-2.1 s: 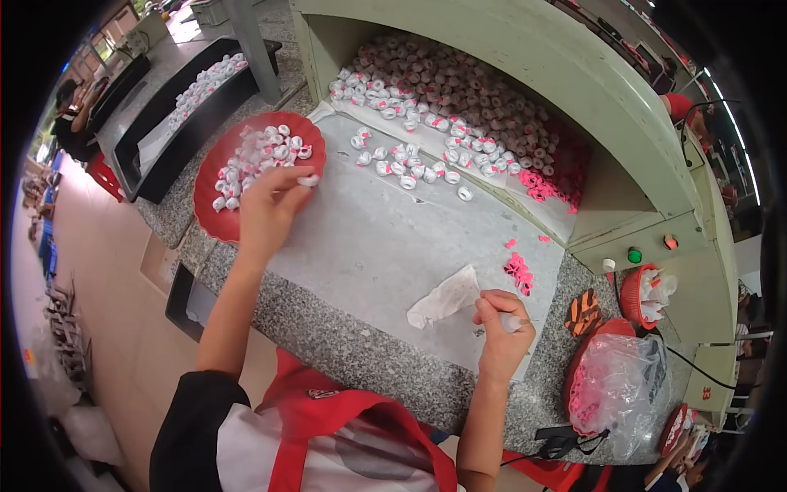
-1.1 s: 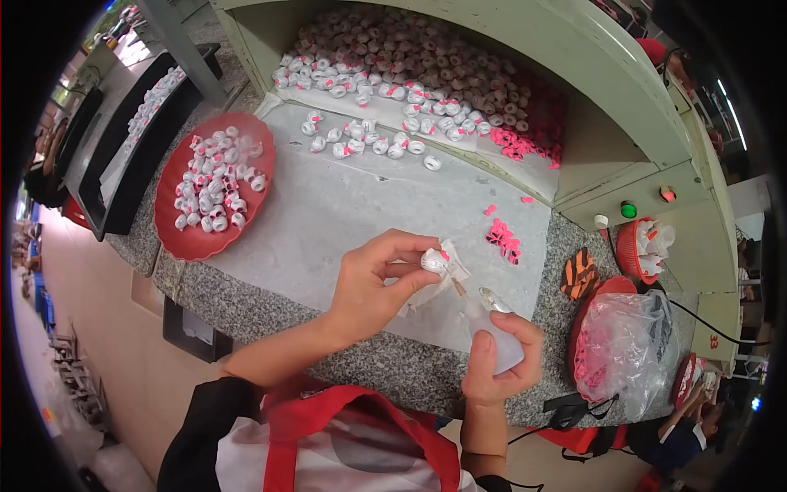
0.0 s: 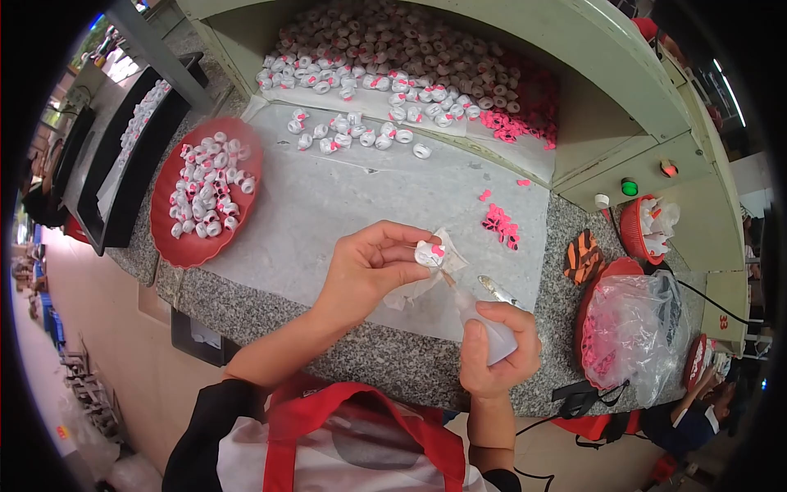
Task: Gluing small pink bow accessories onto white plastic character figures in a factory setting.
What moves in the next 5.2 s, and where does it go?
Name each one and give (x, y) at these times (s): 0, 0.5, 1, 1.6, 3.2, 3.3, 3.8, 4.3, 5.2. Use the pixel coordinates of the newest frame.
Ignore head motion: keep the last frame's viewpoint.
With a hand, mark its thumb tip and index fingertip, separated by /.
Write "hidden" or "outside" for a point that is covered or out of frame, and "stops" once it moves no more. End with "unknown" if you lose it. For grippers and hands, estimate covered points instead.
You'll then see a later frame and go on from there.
translucent glue squeeze bottle: (488, 332) (488, 333) (510, 238) (494, 302) (481, 297) (485, 297) (485, 284) (493, 284) (502, 335)
white plastic character figure: (429, 252) (429, 254) (439, 270) (438, 264) (445, 271) (444, 271) (440, 267) hidden hidden
left hand: (422, 270)/(426, 236) (422, 270)/(427, 236) (431, 283)/(438, 254) (430, 278)/(437, 250) (428, 275)/(436, 251) (427, 279)/(436, 254) (431, 273)/(440, 258) (241, 176)/(241, 159) (430, 270)/(434, 232)
right hand: (469, 320)/(487, 306) (469, 323)/(484, 307) (506, 236)/(514, 236) (446, 292)/(456, 282) (441, 286)/(456, 267) (442, 287)/(457, 267) (446, 276)/(450, 260) (457, 264)/(472, 242) (486, 327)/(504, 307)

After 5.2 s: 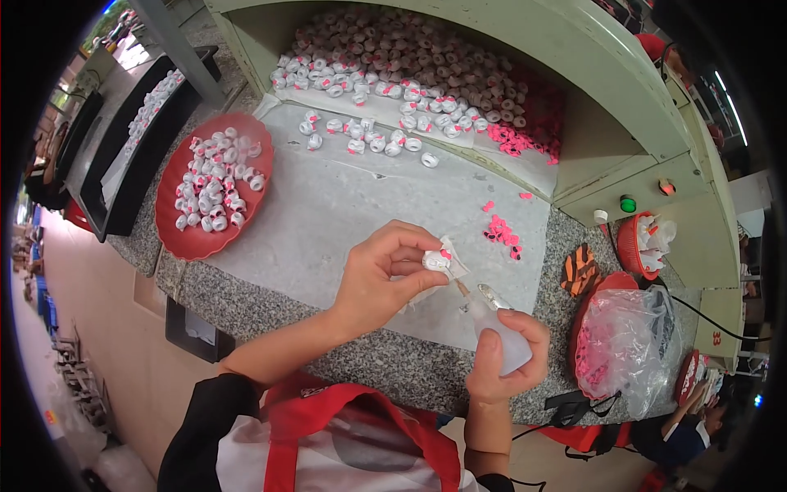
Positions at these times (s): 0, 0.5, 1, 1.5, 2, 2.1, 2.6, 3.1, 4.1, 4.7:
translucent glue squeeze bottle: (502, 341) (495, 338) (490, 341) (494, 341) (499, 342) (497, 342) (529, 262) (492, 300) (482, 283) (490, 299)
white plastic character figure: (437, 261) (438, 262) (436, 262) (438, 262) (438, 263) (439, 263) (442, 269) (442, 271) (446, 266) (453, 290)
small pink bow accessory: hidden hidden hidden hidden hidden hidden (514, 250) (446, 278) hidden hidden
left hand: (434, 276)/(440, 240) (433, 276)/(441, 244) (429, 275)/(438, 247) (430, 277)/(438, 246) (428, 277)/(437, 246) (430, 279)/(438, 248) (435, 284)/(443, 255) (435, 281)/(445, 258) (438, 272)/(449, 258) (440, 296)/(447, 279)
right hand: (486, 332)/(504, 313) (474, 325)/(495, 312) (469, 326)/(488, 314) (476, 329)/(490, 315) (480, 327)/(497, 315) (478, 326)/(494, 313) (519, 260)/(530, 259) (456, 288)/(464, 283) (448, 280)/(459, 268) (449, 298)/(464, 275)

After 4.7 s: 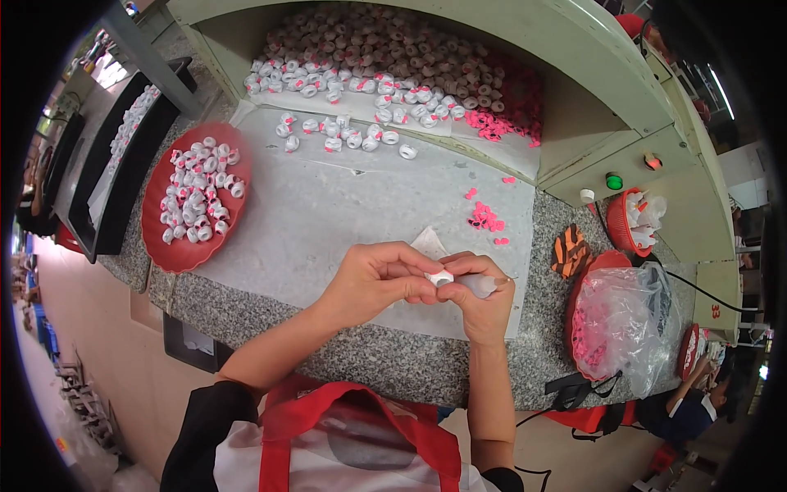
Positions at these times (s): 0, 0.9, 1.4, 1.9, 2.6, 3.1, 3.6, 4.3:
translucent glue squeeze bottle: (478, 285) (481, 275) (498, 274) (483, 326) (482, 326) (489, 325) (535, 258) (525, 244)
white plastic character figure: hidden hidden (414, 225) (419, 249) stops
left hand: (426, 287)/(433, 269) (241, 150)/(236, 136) (399, 239)/(413, 213) (414, 264)/(415, 230) (415, 265)/(417, 231) stops
right hand: (436, 288)/(450, 264) (454, 256)/(458, 260) (483, 283)/(505, 258) (463, 317)/(481, 298) (463, 312)/(480, 298) (468, 314)/(485, 299) (525, 265)/(528, 250) (510, 239)/(523, 241)

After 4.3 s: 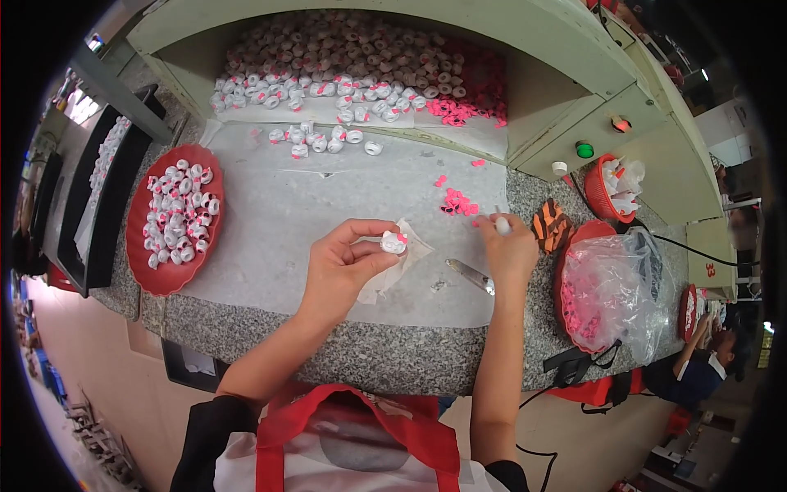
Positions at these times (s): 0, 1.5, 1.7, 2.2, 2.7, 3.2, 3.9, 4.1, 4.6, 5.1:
translucent glue squeeze bottle: (502, 225) (452, 276) (447, 259) (462, 276) (461, 265) (466, 255) (468, 310) (461, 309) (455, 316) (460, 310)
white plastic character figure: (393, 242) (407, 255) (403, 242) (410, 262) (225, 197) hidden hidden hidden hidden hidden
small pink bow accessory: (475, 223) hidden hidden (408, 254) hidden hidden hidden hidden hidden hidden
left hand: (391, 258)/(390, 229) (397, 264)/(406, 240) (394, 249)/(402, 232) (399, 274)/(405, 249) (241, 207)/(238, 188) (324, 170)/(322, 152) (388, 257)/(387, 224) stops
right hand: (486, 222)/(500, 223) (411, 269)/(420, 249) (410, 259)/(419, 240) (413, 275)/(422, 252) (420, 255)/(434, 221) (433, 257)/(456, 228) (447, 305)/(461, 285) (439, 300)/(454, 282) (431, 304)/(445, 287) (438, 298)/(452, 282)

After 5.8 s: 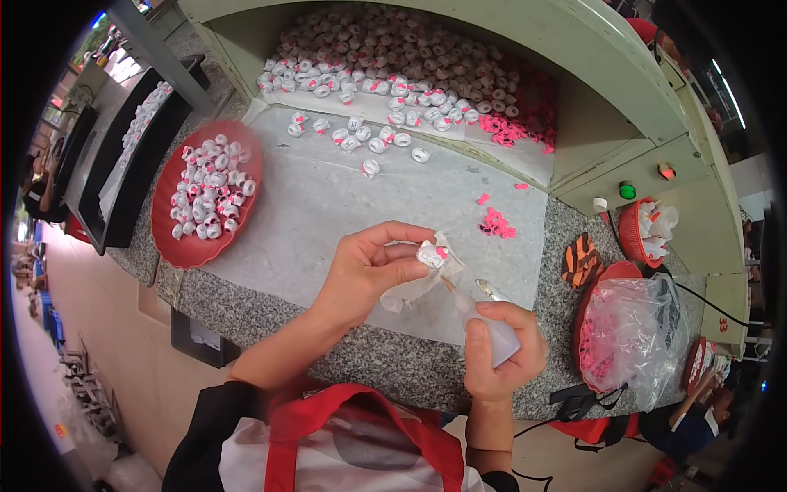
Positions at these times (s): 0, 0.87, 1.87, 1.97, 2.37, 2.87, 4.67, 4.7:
translucent glue squeeze bottle: (493, 336) (536, 258) (485, 290) (482, 281) (482, 289) (481, 297) (464, 289) (463, 288)
white plastic character figure: (433, 255) (435, 251) (444, 265) (441, 260) (442, 265) (450, 269) hidden hidden
small pink bow accessory: hidden (507, 238) hidden hidden hidden (450, 269) hidden hidden
left hand: (423, 268)/(428, 233) (430, 265)/(436, 236) (435, 275)/(446, 254) (434, 271)/(444, 250) (436, 273)/(445, 253) (432, 265)/(437, 238) (342, 491)/(353, 483) (345, 488)/(355, 480)
right hand: (475, 319)/(486, 306) (508, 248)/(515, 242) (448, 277)/(460, 263) (446, 276)/(456, 263) (448, 280)/(457, 266) (445, 279)/(462, 264) (436, 272)/(442, 272) (436, 272)/(442, 272)

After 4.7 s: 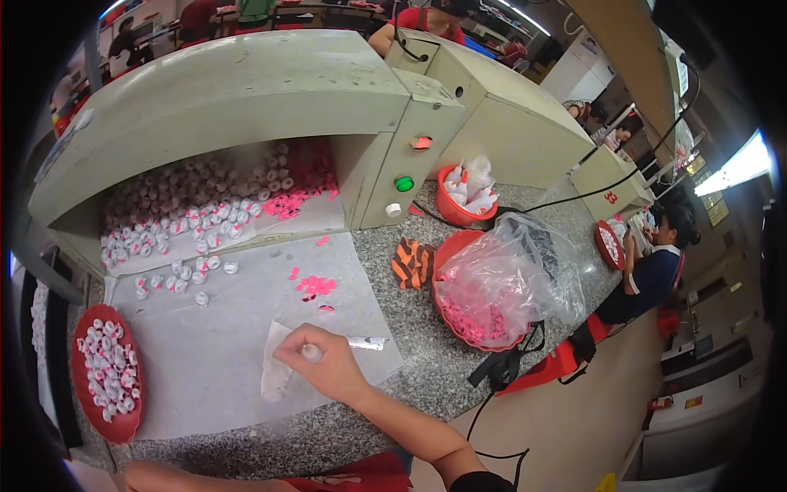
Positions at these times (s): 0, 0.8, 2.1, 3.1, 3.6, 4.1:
translucent glue squeeze bottle: (311, 353) (305, 367) (335, 348) (335, 350) (337, 344) (341, 336)
left hand: outside outside outside outside outside (243, 272)/(241, 264)
right hand: (282, 354)/(287, 351) (277, 373)/(278, 369) (298, 352)/(301, 345) (299, 350)/(301, 341) (294, 351)/(297, 346) (318, 341)/(321, 315)

